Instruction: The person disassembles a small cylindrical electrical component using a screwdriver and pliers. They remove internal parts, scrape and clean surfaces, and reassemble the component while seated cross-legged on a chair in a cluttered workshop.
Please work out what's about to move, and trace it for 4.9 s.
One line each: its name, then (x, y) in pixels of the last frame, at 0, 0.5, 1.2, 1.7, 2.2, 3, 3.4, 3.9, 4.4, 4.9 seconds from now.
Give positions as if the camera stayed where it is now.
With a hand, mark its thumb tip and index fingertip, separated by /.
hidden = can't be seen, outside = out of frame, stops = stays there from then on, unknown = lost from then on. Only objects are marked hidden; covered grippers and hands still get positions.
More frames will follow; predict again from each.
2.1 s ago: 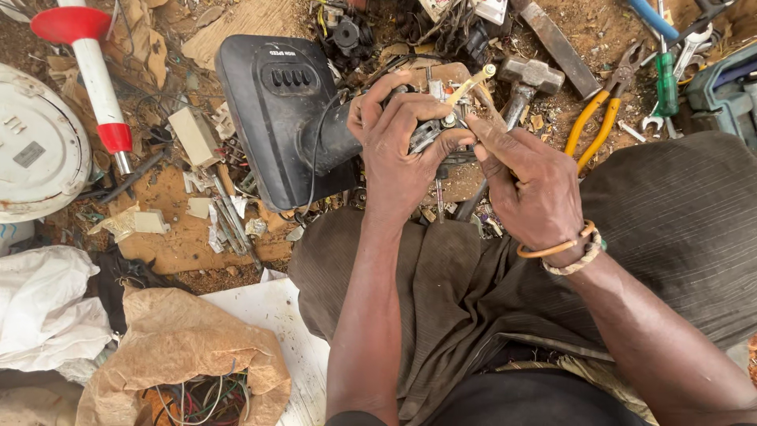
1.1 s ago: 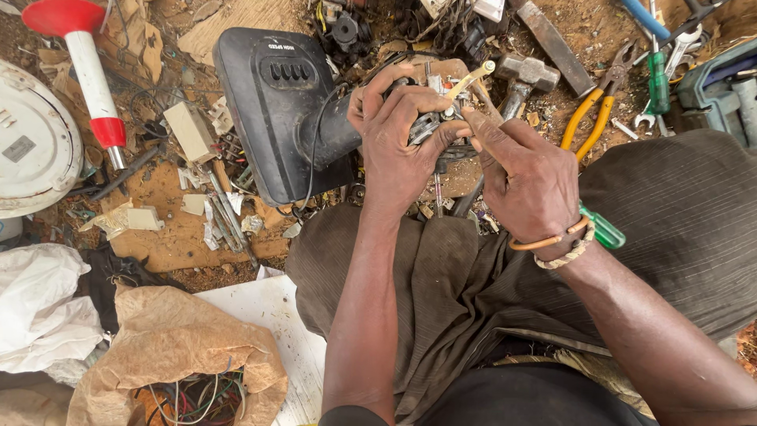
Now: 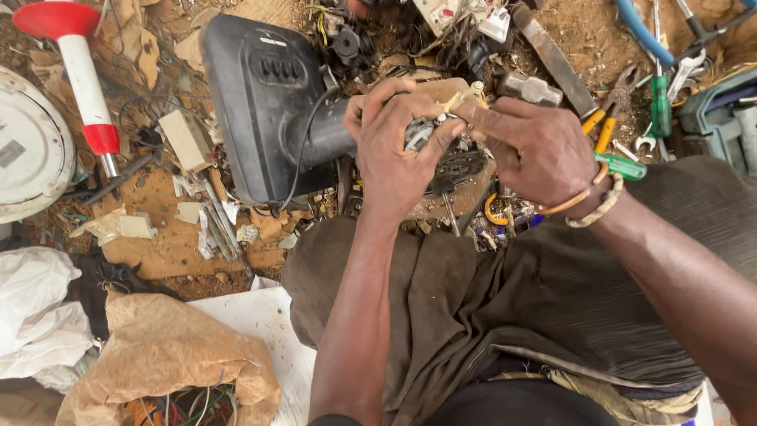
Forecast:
black plastic fan base with neck: (274, 109) (266, 106) (268, 107) (281, 112) (285, 121) (284, 120) stops
metal fan motor with shaft: (447, 156) (442, 157) (440, 160) (437, 162) (441, 157) (436, 155) (441, 165) (445, 169) stops
green-handled screwdriver: (550, 144) (527, 129) (527, 122) (516, 132) (510, 165) (497, 165) (503, 158) (511, 153) (508, 158) (507, 158)
left hand: (464, 130)/(440, 112) (455, 133)/(430, 116) (457, 131)/(428, 112) (454, 131)/(422, 105) (455, 163)/(430, 125) (458, 161)/(431, 137) (465, 143)/(437, 124) (470, 148)/(440, 125) (466, 143)/(443, 125) (465, 142)/(441, 124)
right hand: (501, 135)/(465, 111) (475, 129)/(453, 113) (473, 120)/(445, 107) (466, 122)/(446, 107) (464, 161)/(450, 131) (468, 157)/(447, 129) (466, 145)/(453, 127) (473, 148)/(461, 126) (467, 144)/(454, 123) (467, 143)/(454, 125)

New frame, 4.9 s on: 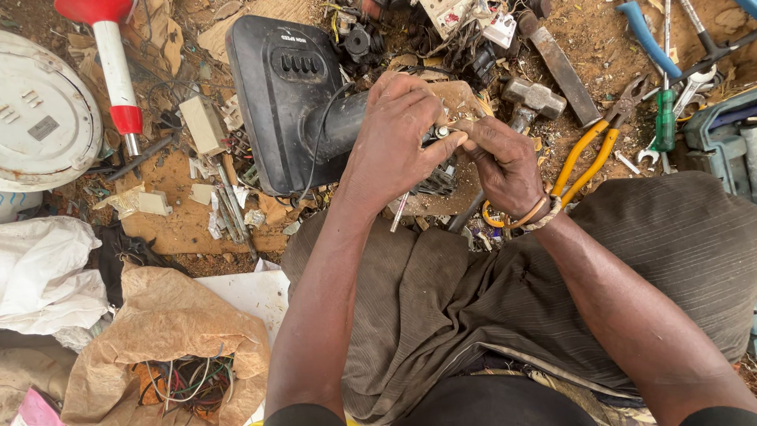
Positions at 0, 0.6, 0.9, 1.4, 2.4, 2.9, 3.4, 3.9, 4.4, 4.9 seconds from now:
black plastic fan base with neck: (287, 106) (287, 105) (288, 106) (286, 110) (278, 91) (276, 83) (276, 83) (274, 85) (278, 83) (285, 87)
metal fan motor with shaft: (436, 172) (435, 171) (435, 165) (432, 160) (414, 148) stops
green-handled screwdriver: (502, 160) (501, 155) (568, 128) hidden hidden hidden hidden hidden hidden hidden
yellow-handled pliers: (601, 134) (601, 134) (601, 134) (611, 132) (577, 166) (484, 211) (476, 204) (484, 205) (462, 254) (439, 232)
left hand: (459, 142)/(437, 124) (456, 134)/(432, 124) (459, 150)/(435, 108) (442, 126)/(437, 107) (402, 122)/(418, 78) (399, 111)/(421, 64) (401, 113)/(423, 65) (400, 110)/(422, 65) (405, 118)/(427, 70) (420, 110)/(438, 64)
right hand: (465, 144)/(453, 125) (462, 140)/(450, 126) (520, 123)/(503, 118) (528, 155)/(549, 150) (540, 156)/(569, 106) (457, 206)/(481, 151) (465, 205)/(477, 158) (470, 211)/(470, 176) (472, 233)/(458, 211) (462, 211)/(467, 171)

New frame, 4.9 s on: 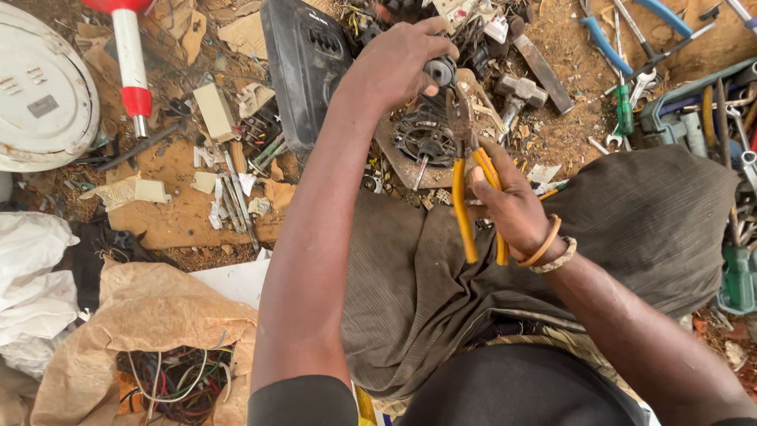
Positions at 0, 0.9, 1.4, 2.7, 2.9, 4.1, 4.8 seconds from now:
black plastic fan base with neck: (309, 71) (309, 69) (306, 67) (327, 87) (327, 87) (308, 69) (317, 83)
metal fan motor with shaft: (427, 130) (428, 131) (428, 131) (429, 123) (429, 123) (411, 127) (407, 129)
yellow-handled pliers: (471, 172) (477, 169) (489, 157) (451, 255) (489, 199) (537, 113) (552, 129)
left hand: (432, 92)/(450, 51) (433, 93)/(452, 50) (429, 96)/(450, 54) (370, 252)/(371, 245) (252, 395)/(244, 389) (411, 72)/(409, 74) (265, 364)/(253, 371)
right hand: (475, 174)/(474, 144) (480, 172)/(483, 135) (476, 164)/(466, 166) (479, 249)/(446, 232) (503, 200)/(484, 188) (522, 117)/(518, 111) (529, 124)/(545, 102)

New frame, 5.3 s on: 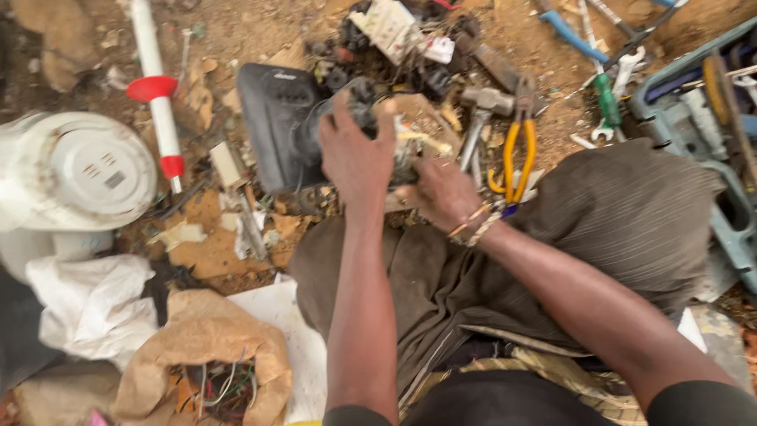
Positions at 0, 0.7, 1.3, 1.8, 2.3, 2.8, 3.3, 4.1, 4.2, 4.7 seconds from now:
black plastic fan base with neck: (290, 124) (279, 131) (272, 130) (275, 135) (269, 134) (273, 132) (275, 132) (274, 127) (271, 134) (249, 165)
metal fan motor with shaft: (405, 160) (395, 160) (397, 168) (408, 167) (406, 165) (416, 189) (429, 206) (442, 152) (422, 166) (388, 202)
left hand: (387, 109)/(338, 95) (360, 116)/(349, 121) (371, 123)/(352, 118) (397, 131)/(352, 142) (380, 136)/(333, 150) (377, 129)/(349, 139) (374, 113)/(351, 121) (322, 109)/(298, 143) (317, 135)/(302, 165) (280, 164)/(283, 182)
right hand: (406, 190)/(416, 169) (414, 182)/(417, 163) (411, 184)/(415, 173) (422, 178)/(420, 143) (419, 193)/(421, 173) (417, 213)/(426, 149) (424, 194)/(417, 165) (463, 155)/(451, 138) (441, 163)/(436, 135) (440, 160)/(438, 138)

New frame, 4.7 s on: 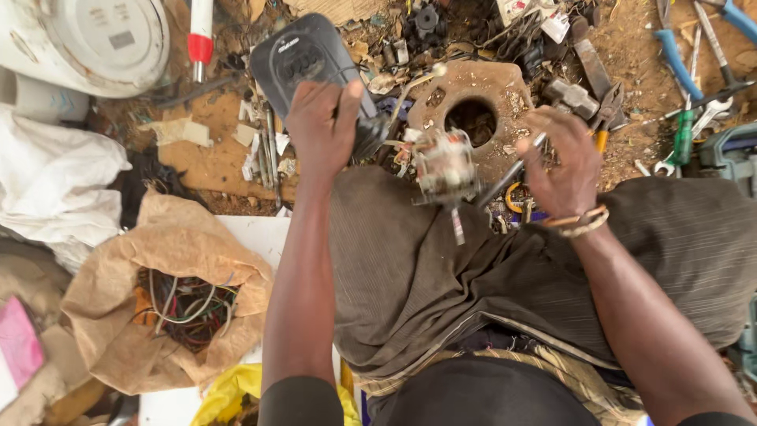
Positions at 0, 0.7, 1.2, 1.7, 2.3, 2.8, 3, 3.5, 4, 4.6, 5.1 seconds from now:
black plastic fan base with neck: (307, 77) (328, 80) (332, 81) (349, 74) (370, 68) stops
metal fan motor with shaft: (444, 168) (450, 198) (436, 200) (444, 217) (446, 208) (468, 212) stops
blue-handled metal snips: (692, 33) (692, 33) (692, 33) (692, 33) (692, 33) (692, 33) (697, 9) outside (521, 186) (499, 147) (508, 147)
left hand: (357, 86)/(345, 109) (381, 74)/(405, 97) (393, 70)/(412, 96) (425, 67)/(434, 88) (431, 137)/(430, 137) (436, 153)/(441, 158) (448, 149)/(445, 151) (448, 143)/(446, 140) (455, 156)/(440, 157) (465, 160)/(456, 165) (464, 162)/(456, 165)
right hand: (517, 142)/(524, 119) (441, 181)/(462, 155) (400, 160)/(428, 162) (435, 198)/(444, 182) (434, 228)/(448, 177) (650, 92)/(688, 47) (670, 76)/(700, 40) (740, 29)/(756, 15) (572, 218)/(547, 141) (551, 170)/(562, 109) (550, 176)/(579, 137)

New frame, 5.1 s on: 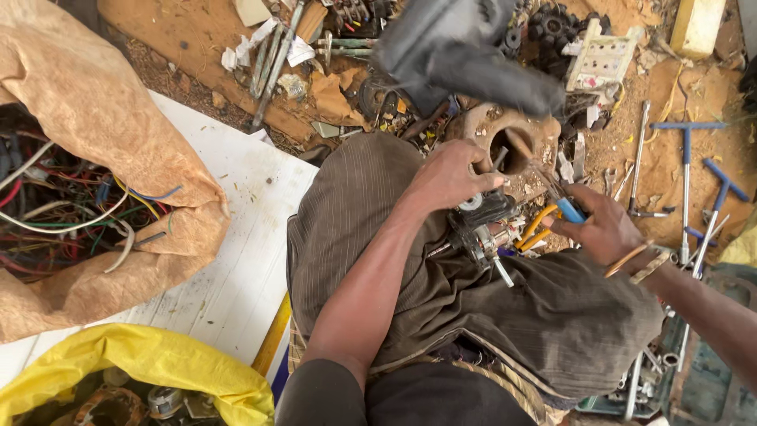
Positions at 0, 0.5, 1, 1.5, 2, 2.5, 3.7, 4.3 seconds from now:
black plastic fan base with neck: (450, 50) (421, 25) outside outside (621, 24) (569, 83) (599, 9) outside
blue-handled metal snips: (556, 189) (583, 271) (572, 282) (596, 281) (694, 238) (665, 241) (619, 188) outside
black electrical cable: hidden hidden hidden hidden (721, 92) outside outside (537, 278)
left hand: (500, 183)/(484, 181) (399, 53)/(391, 18) outside unknown
right hand: (542, 225)/(563, 203) (581, 297)/(547, 265) (565, 290)/(517, 254) (551, 297)/(530, 248) (590, 259)/(684, 213) (570, 259)/(621, 186) (595, 200)/(622, 184) (540, 304)/(516, 268)

